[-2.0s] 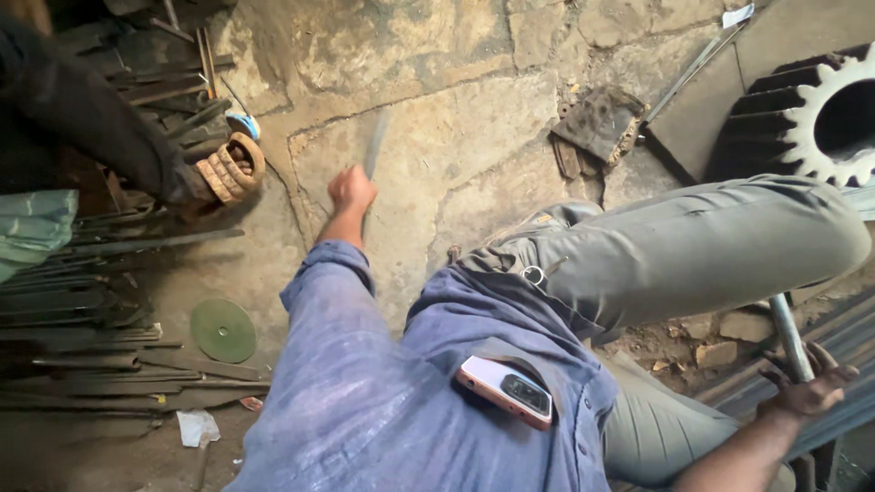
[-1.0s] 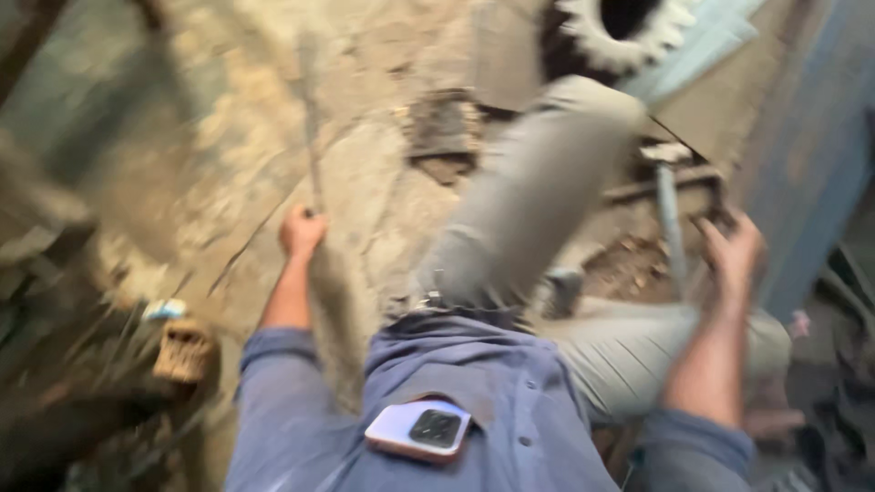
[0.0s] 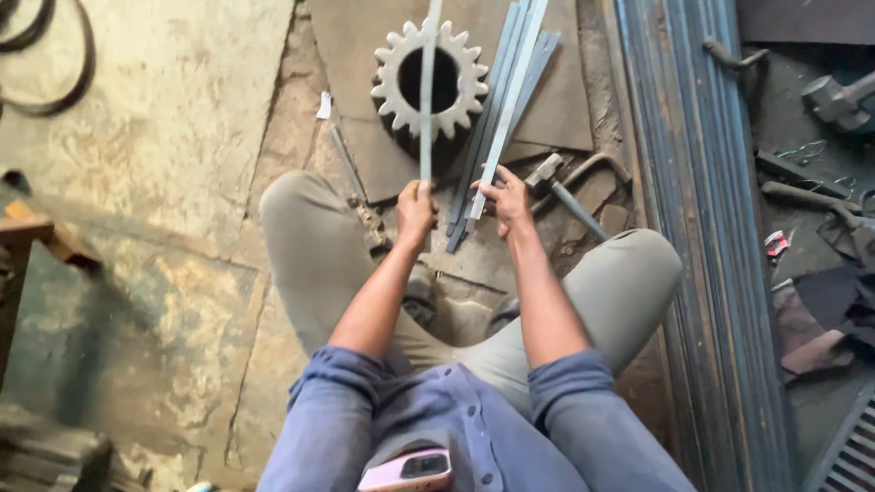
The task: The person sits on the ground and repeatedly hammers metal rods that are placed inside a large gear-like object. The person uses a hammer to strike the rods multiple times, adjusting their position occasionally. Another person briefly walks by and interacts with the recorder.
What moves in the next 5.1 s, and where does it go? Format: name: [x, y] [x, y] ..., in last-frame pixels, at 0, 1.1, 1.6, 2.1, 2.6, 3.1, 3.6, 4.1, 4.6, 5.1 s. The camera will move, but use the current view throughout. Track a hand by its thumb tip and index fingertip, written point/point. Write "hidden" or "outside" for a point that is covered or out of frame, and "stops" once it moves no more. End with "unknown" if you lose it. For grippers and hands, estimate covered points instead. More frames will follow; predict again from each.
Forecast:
flat metal strip: [428, 89] [428, 130] [439, 126] [444, 114] [437, 122] [420, 113] [415, 89] [419, 75] [419, 96] [415, 102]
flat metal strip: [510, 104] [405, 171] [413, 175] [383, 157] [390, 164] [467, 144] stops
metal-handled hammer: [569, 200] [569, 200] [569, 200] [569, 200] [569, 200] [569, 200] [547, 208] [533, 197] [678, 37] outside
left hand: [422, 186]/[430, 191] [433, 186]/[438, 180] [442, 202]/[439, 190] [453, 207]/[441, 189] [443, 199]/[441, 186] [434, 173]/[442, 161] [417, 162]/[425, 159] [397, 148]/[401, 155] [374, 159]/[370, 163] [366, 173]/[364, 175]
right hand: [482, 192]/[483, 173] [445, 214]/[440, 198] [445, 225]/[436, 217] [453, 225]/[444, 221] [459, 222]/[450, 210] [497, 203]/[502, 185] [545, 225]/[565, 205] [547, 204]/[528, 213] [668, 75]/[609, 22] outside

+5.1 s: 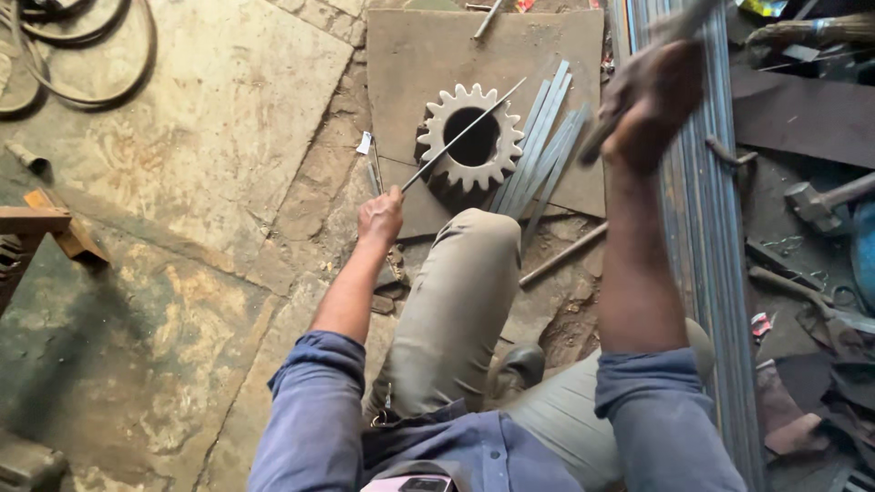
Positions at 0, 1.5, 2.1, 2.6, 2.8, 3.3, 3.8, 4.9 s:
flat metal strip: [455, 141] [446, 140] [495, 89] [471, 103] [469, 104] [468, 119] [460, 144] [500, 139]
metal-handled hammer: [670, 48] [542, 233] [542, 264] [538, 238] [577, 203] [644, 133] [634, 68] [630, 174]
left hand: [398, 198]/[395, 200] [435, 196]/[435, 193] [484, 102]/[507, 110] [467, 150]/[473, 164] [444, 176]/[442, 198] [440, 197]/[435, 227] [428, 220]/[421, 250] [457, 200]/[455, 218]
right hand: [641, 64]/[637, 56] [544, 245]/[547, 240] [534, 262]/[538, 255] [538, 256]/[530, 267] [576, 235]/[562, 242] [581, 156]/[566, 142] [591, 120]/[572, 101] [598, 223]/[587, 214]

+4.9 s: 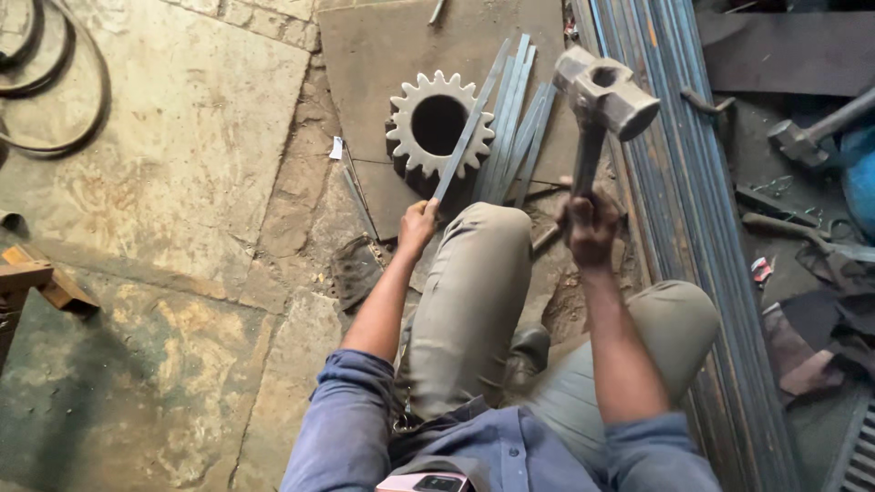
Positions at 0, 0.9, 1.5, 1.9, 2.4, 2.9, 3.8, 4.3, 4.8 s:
flat metal strip: [468, 130] [441, 200] [449, 156] [443, 185] [439, 187] [442, 194] [405, 144] [412, 166] [404, 165]
metal-handled hammer: [591, 148] [533, 160] [506, 192] [661, 130] [566, 111] [548, 127] [559, 191] [571, 185] [559, 195]
left hand: [435, 198]/[435, 217] [403, 268]/[401, 284] [413, 226]/[415, 247] [401, 256]/[400, 274] [396, 256]/[395, 272] [394, 261]/[392, 283] [393, 227]/[389, 231] [397, 254]/[391, 259] [400, 233]/[401, 243]
right hand: [577, 200]/[565, 192] [538, 194]/[532, 203] [518, 241]/[511, 244] [611, 201]/[581, 183] [566, 165]/[553, 182] [552, 172]/[541, 176] [549, 211]/[546, 223] [547, 197]/[555, 207] [539, 204]/[545, 209]

